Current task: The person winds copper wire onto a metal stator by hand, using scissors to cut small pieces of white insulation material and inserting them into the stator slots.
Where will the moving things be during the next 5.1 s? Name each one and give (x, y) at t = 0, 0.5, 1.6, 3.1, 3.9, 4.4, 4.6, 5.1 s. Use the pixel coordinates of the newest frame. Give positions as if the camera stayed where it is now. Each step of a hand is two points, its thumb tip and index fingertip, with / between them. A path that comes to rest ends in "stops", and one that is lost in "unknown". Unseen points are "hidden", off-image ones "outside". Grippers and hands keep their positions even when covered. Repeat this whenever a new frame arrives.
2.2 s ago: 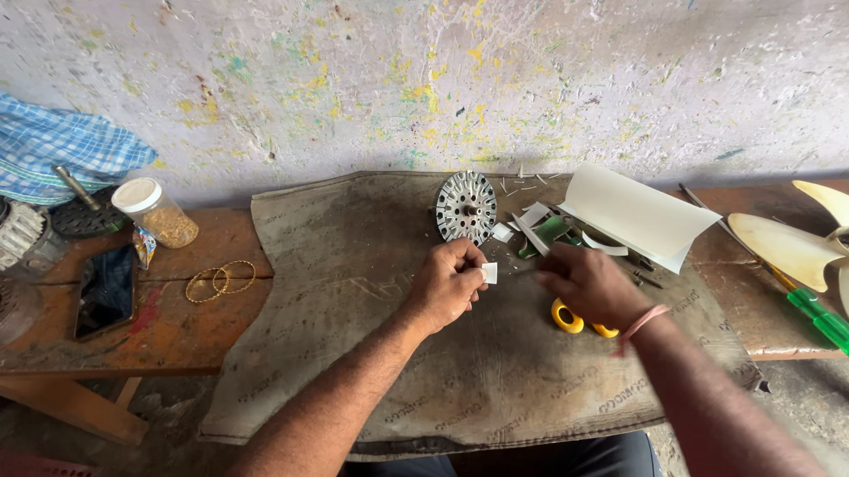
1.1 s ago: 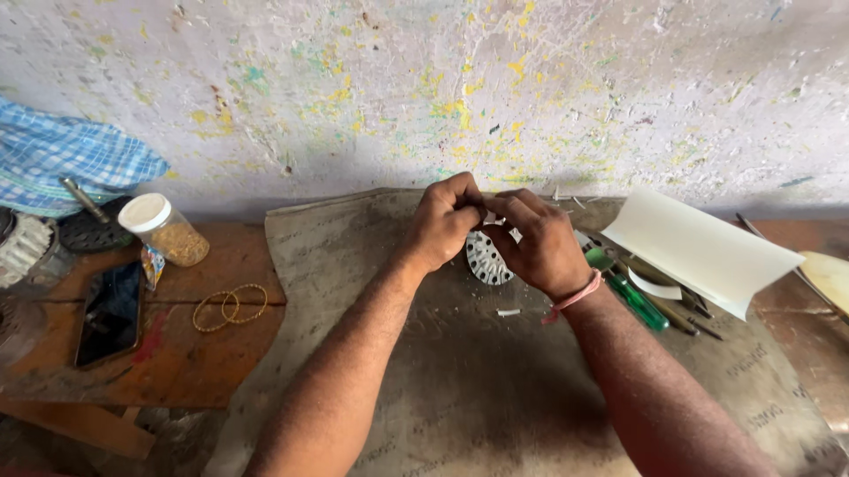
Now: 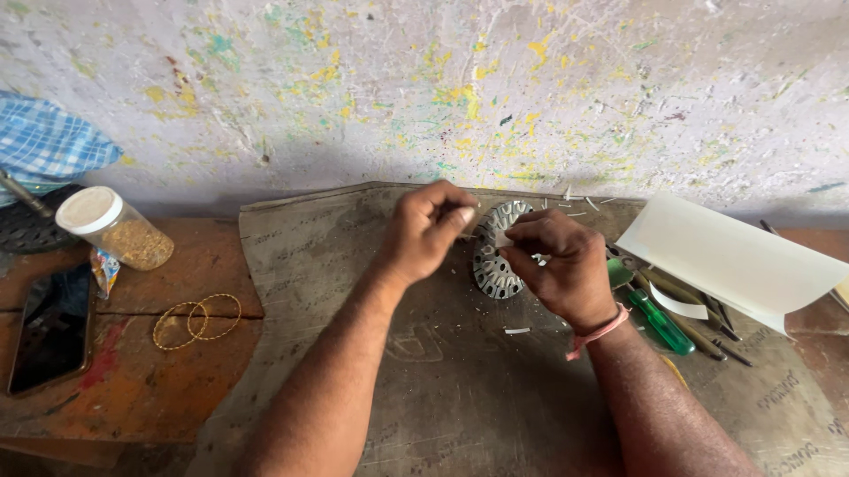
round slotted metal stator with shaft: (501, 252) (501, 249) (520, 251) (522, 249) (527, 250) stops
left hand: (476, 212)/(477, 208) (476, 296)/(503, 196) (522, 315)/(522, 199) (522, 314)/(526, 203) (527, 314)/(533, 201) stops
right hand: (503, 253)/(510, 238) (504, 258)/(511, 246) (532, 258)/(536, 251) (532, 267)/(532, 261) (540, 257)/(547, 258) stops

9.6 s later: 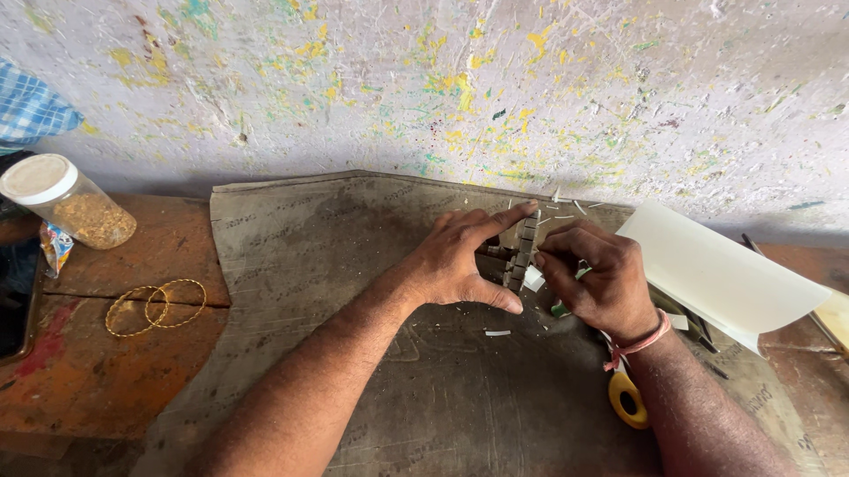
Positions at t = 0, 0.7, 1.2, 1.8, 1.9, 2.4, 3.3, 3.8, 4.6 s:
right hand: (541, 261)/(545, 252) (543, 260)/(546, 261) (534, 273)/(537, 257) (535, 267)/(534, 255) (536, 267)/(534, 256) (543, 264)/(547, 257) (539, 260)/(543, 252) (540, 264)/(539, 252) (548, 278)/(555, 212)

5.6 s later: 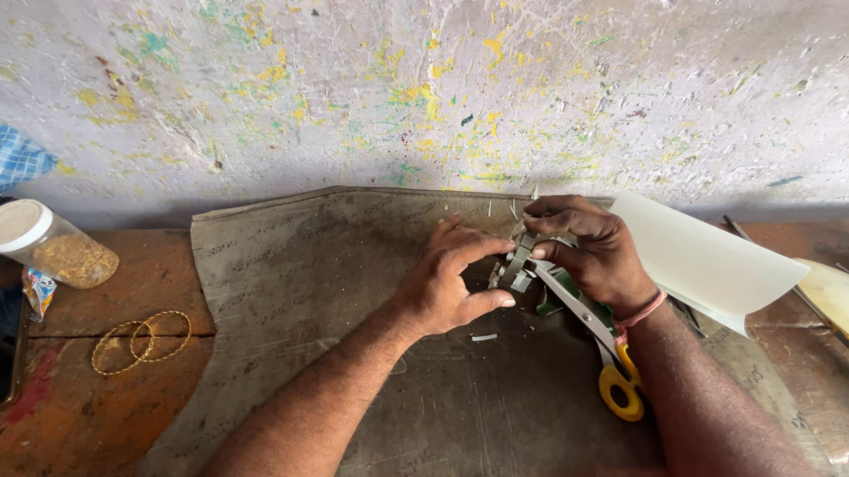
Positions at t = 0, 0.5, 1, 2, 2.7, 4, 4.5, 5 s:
round slotted metal stator with shaft: (520, 252) (518, 256) (523, 257) (515, 246) (511, 239) stops
left hand: (510, 303)/(511, 246) (509, 309)/(508, 251) (514, 312)/(512, 254) (506, 283)/(509, 234) (519, 247)/(495, 224) (509, 241)/(499, 221) (501, 234)/(495, 227) (512, 238)/(497, 219)
right hand: (532, 257)/(529, 230) (530, 258)/(526, 235) (535, 257)/(528, 234) (529, 244)/(526, 215) (534, 238)/(520, 208) (517, 240)/(519, 212) stops

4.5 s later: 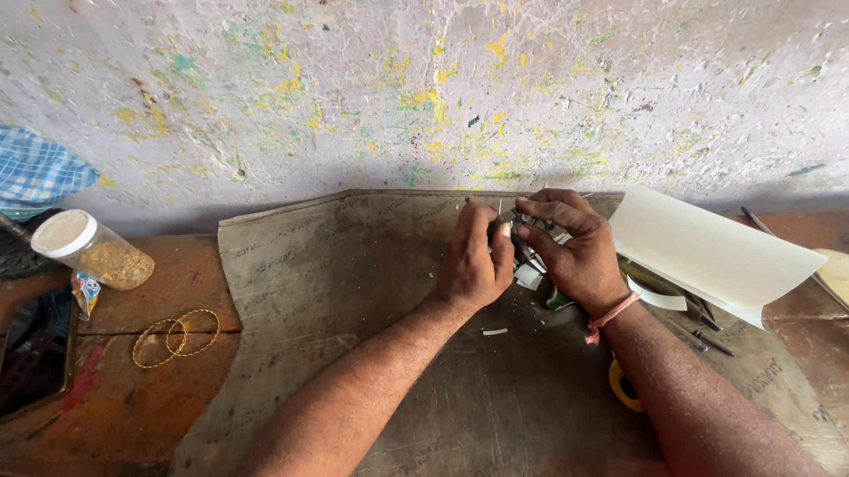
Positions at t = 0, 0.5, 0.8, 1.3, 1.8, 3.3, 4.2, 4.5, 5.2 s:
right hand: (520, 233)/(519, 204) (521, 232)/(521, 205) (520, 235)/(517, 207) (520, 241)/(514, 214) (520, 237)/(516, 209) (527, 238)/(532, 236) (512, 243)/(511, 234) (511, 245)/(512, 234) (534, 234)/(536, 200)

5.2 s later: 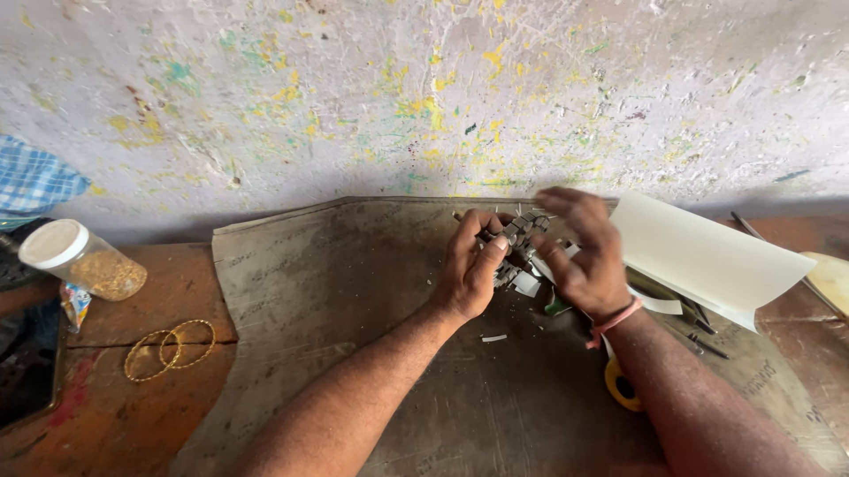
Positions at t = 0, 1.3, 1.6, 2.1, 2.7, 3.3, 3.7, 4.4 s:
round slotted metal stator with shaft: (513, 245) (516, 241) (512, 242) (508, 240) (493, 239) (513, 242) stops
left hand: (504, 239)/(500, 233) (498, 240)/(498, 231) (496, 235)/(497, 228) (492, 230)/(497, 222) (460, 211)/(463, 210) (503, 241)/(510, 226) stops
right hand: (537, 238)/(537, 203) (537, 243)/(539, 220) (514, 251)/(515, 237) (509, 254)/(506, 235) (522, 233)/(527, 199) (520, 251)/(529, 233) (517, 249)/(528, 234) (517, 247)/(526, 240)

